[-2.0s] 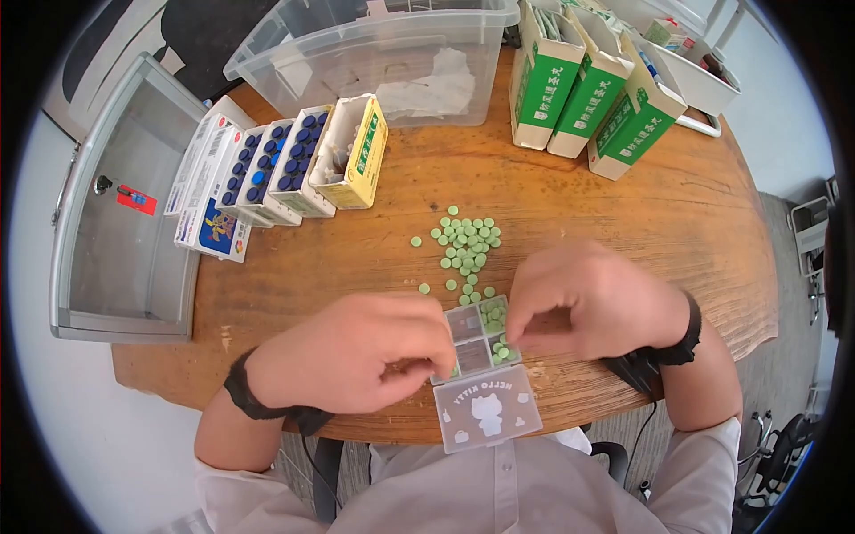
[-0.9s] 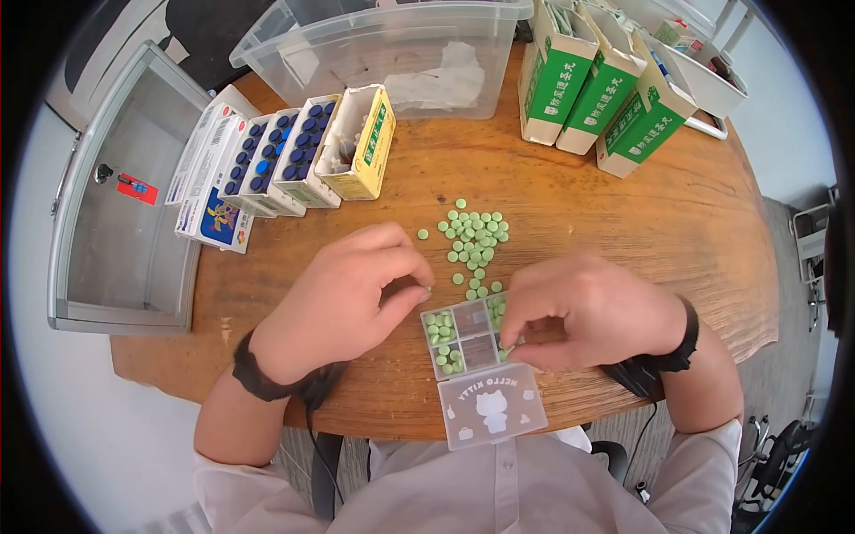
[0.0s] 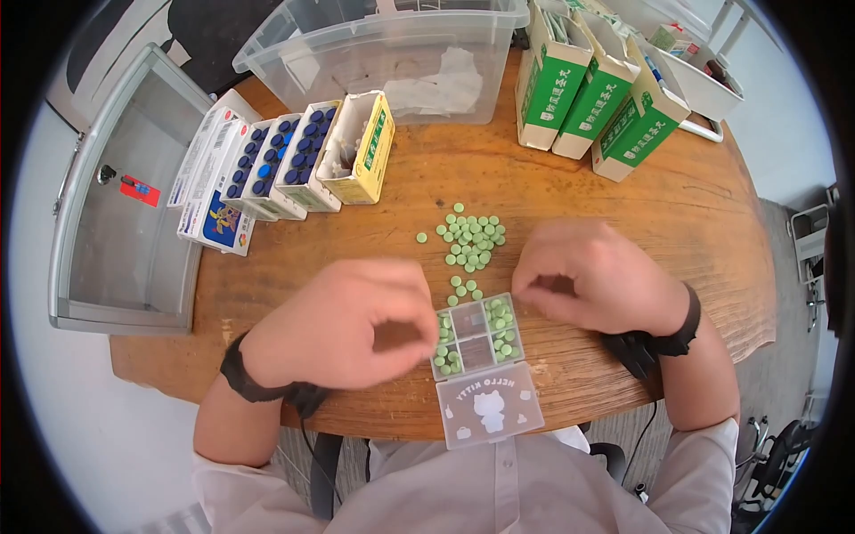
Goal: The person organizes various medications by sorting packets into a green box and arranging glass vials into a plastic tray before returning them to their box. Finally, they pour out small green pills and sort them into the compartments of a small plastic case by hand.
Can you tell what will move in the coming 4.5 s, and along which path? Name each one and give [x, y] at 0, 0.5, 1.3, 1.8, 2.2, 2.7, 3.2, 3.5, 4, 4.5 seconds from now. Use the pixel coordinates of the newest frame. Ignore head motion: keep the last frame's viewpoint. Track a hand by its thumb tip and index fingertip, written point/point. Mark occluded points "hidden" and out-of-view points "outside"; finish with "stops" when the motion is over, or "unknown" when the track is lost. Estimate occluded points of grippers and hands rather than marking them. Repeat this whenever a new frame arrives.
left hand: [421, 343]/[425, 334] [451, 379]/[470, 329] [404, 280]/[411, 274] [433, 369]/[435, 358] [414, 284]/[455, 280] [419, 306]/[426, 297] [420, 291]/[438, 280] [414, 287]/[417, 282] [426, 345]/[437, 342] [416, 300]/[433, 289]
right hand: [533, 295]/[527, 288] [530, 254]/[505, 234] [540, 264]/[528, 248] [524, 339]/[509, 330] [528, 269]/[516, 255] [526, 284]/[521, 270] [528, 272]/[516, 259] [533, 275]/[522, 260] [522, 299]/[502, 294] [525, 269]/[502, 251]

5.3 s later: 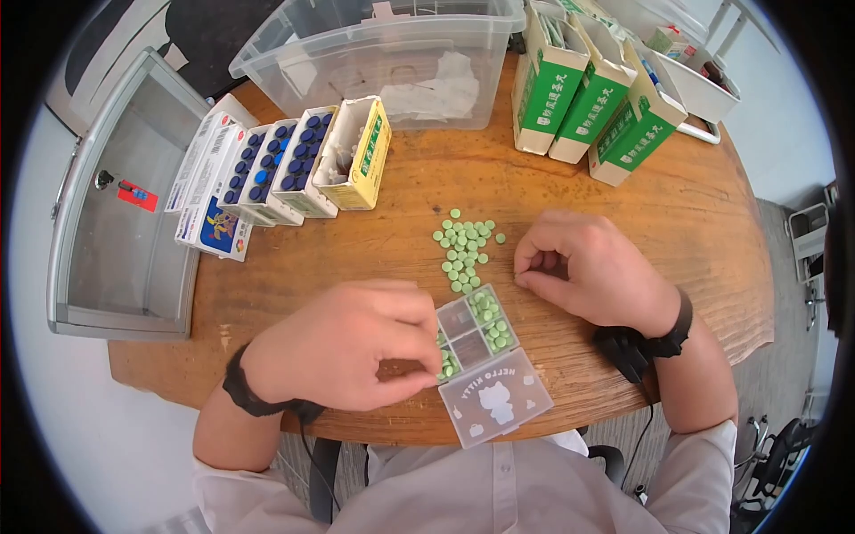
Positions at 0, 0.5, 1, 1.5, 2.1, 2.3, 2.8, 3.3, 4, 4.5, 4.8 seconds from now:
small green pill: [500, 238] [500, 238] [516, 258] hidden hidden hidden hidden hidden hidden hidden hidden
left hand: [427, 376]/[426, 367] [451, 380]/[464, 313] [415, 293]/[440, 284] [426, 332]/[431, 328] [410, 299]/[448, 285] [411, 301]/[449, 297] [435, 361]/[444, 358] [435, 374]/[449, 368] [455, 384]/[476, 332] [432, 278]/[432, 258] [440, 271]/[441, 261]
right hand: [528, 278]/[525, 268] [528, 259]/[512, 247] [531, 265]/[524, 254] [526, 338]/[520, 326] [518, 289]/[499, 272] [518, 289]/[508, 277] [519, 348]/[514, 341] [517, 347]/[513, 329] [519, 260]/[494, 220] [507, 244]/[498, 230] [510, 246]/[508, 233]

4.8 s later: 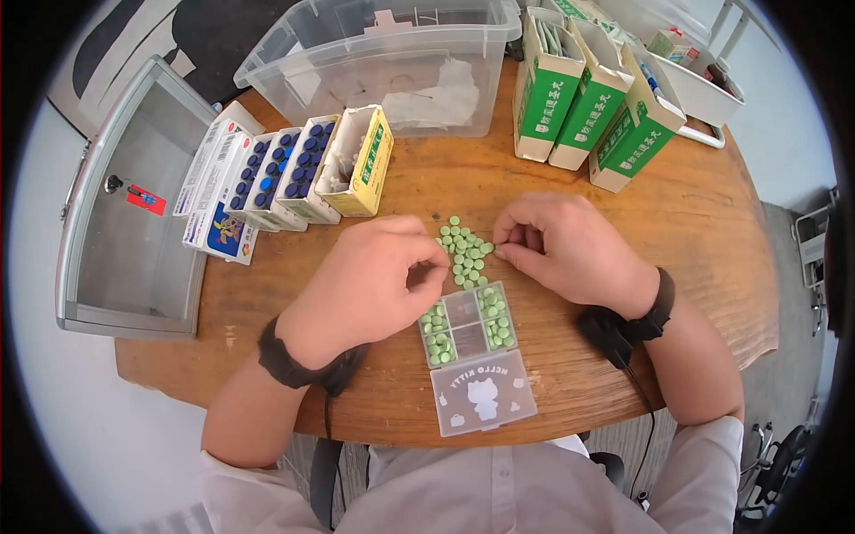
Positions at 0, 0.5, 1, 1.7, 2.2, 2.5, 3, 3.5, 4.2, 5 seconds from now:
left hand: [439, 278]/[440, 267] [447, 339]/[455, 322] [438, 275]/[456, 263] [411, 278]/[418, 263] [428, 280]/[441, 264] [421, 269]/[427, 259] [452, 346]/[470, 337] [431, 283]/[435, 272] [441, 295]/[455, 276] [436, 286]/[436, 279]
right hand: [509, 253]/[506, 240] [491, 275]/[480, 266] [505, 269]/[496, 253] [488, 310]/[479, 300] [508, 276]/[493, 262] [509, 274]/[501, 261] [494, 308]/[489, 298] [507, 279]/[499, 266] [502, 283]/[481, 273] [510, 267]/[501, 256]

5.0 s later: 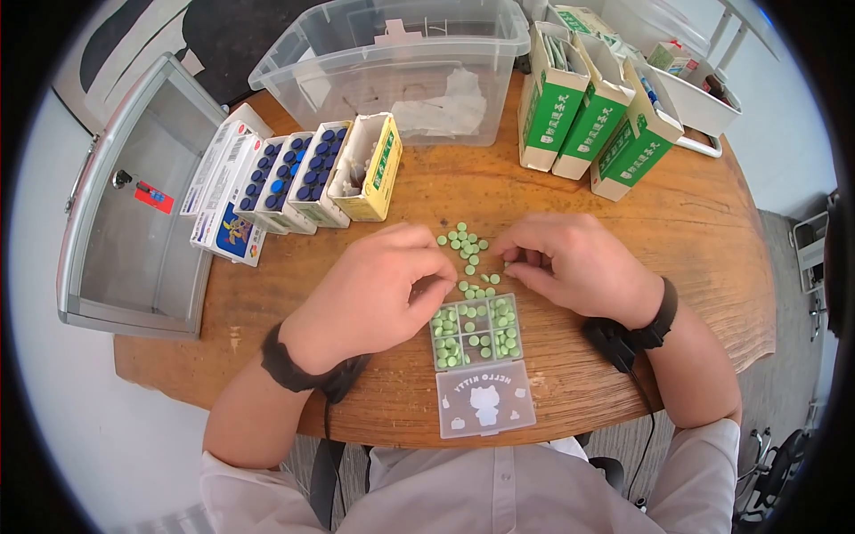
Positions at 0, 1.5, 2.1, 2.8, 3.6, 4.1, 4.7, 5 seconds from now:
left hand: [443, 289]/[444, 283] [443, 299]/[453, 292] [454, 349]/[462, 321] [427, 291]/[438, 276] [456, 346]/[471, 342] [437, 285]/[450, 277] [437, 289]/[446, 278] [434, 291]/[436, 284]
right hand: [515, 272]/[507, 261] [510, 287]/[506, 275] [507, 286]/[492, 283] [511, 286]/[491, 276] [498, 302]/[483, 294] [516, 285]/[508, 275] [501, 303]/[495, 288] [499, 307]/[493, 292]

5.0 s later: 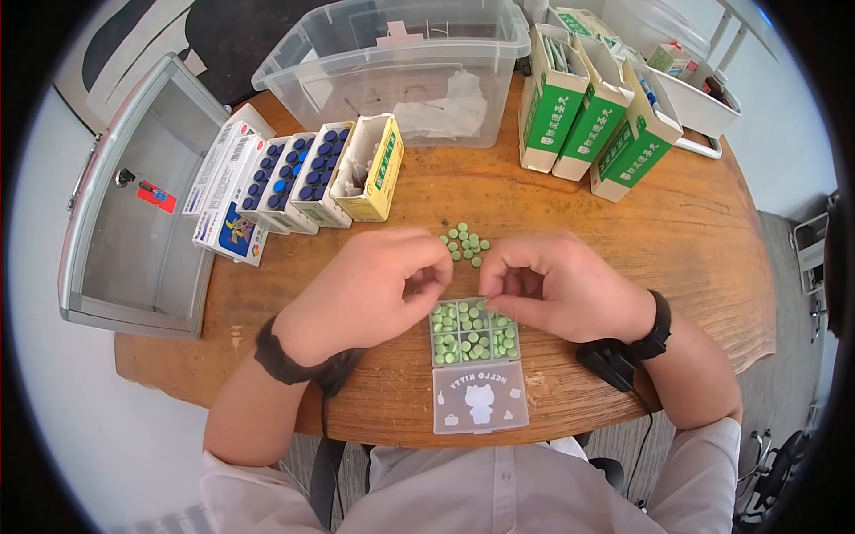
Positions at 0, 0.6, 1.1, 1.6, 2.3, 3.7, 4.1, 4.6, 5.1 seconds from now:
clear Hello Kitty pill case: [478, 363] [475, 359] [471, 338] stops
left hand: [435, 290]/[437, 283] [457, 366]/[478, 304] [428, 267]/[447, 255] [426, 258]/[427, 251] [454, 324]/[462, 311] [432, 263]/[449, 250] [427, 261]/[433, 252] [430, 258]/[431, 245] [431, 268]/[449, 260]
right hand: [499, 307]/[493, 292] [512, 256]/[494, 244] [506, 266]/[492, 254] [503, 262]/[501, 254] [492, 289]/[485, 280] [495, 242]/[480, 230] [500, 254]/[500, 246] [498, 257]/[498, 248] [496, 254]/[475, 253]

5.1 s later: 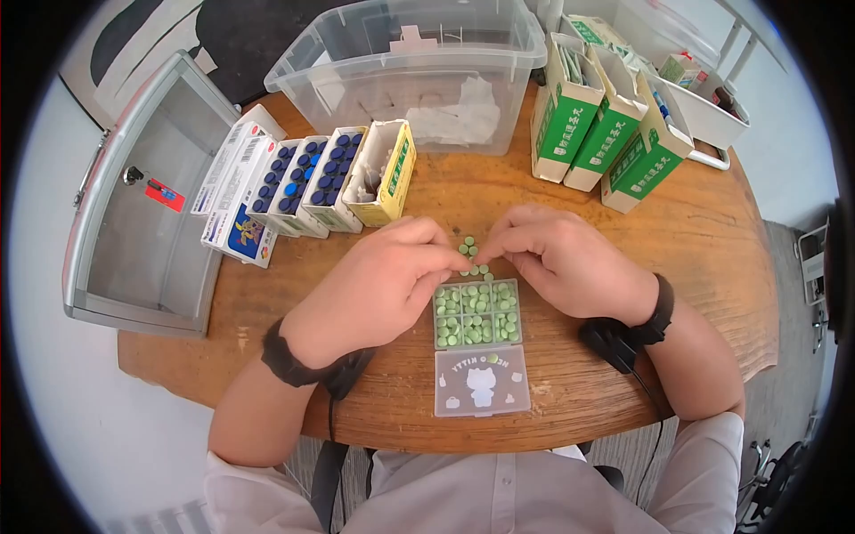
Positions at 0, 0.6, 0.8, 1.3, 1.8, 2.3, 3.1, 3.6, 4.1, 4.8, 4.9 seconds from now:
left hand: [443, 275]/[461, 268] [432, 272]/[439, 264] [435, 274]/[441, 267] [478, 361]/[490, 355] [472, 368]/[488, 365] [471, 368]/[490, 362] [462, 341]/[484, 335] [440, 278]/[469, 272] [447, 272]/[450, 266] [438, 270]/[462, 257] [441, 269]/[463, 258]
right hand: [508, 263]/[487, 262] [512, 266]/[508, 257] [511, 265]/[509, 257] [514, 271]/[495, 271] [514, 274]/[494, 272] [513, 270]/[499, 273] [517, 276]/[498, 276] [518, 273]/[513, 264] [515, 272]/[512, 262] [513, 266]/[496, 253] [511, 264]/[499, 251]

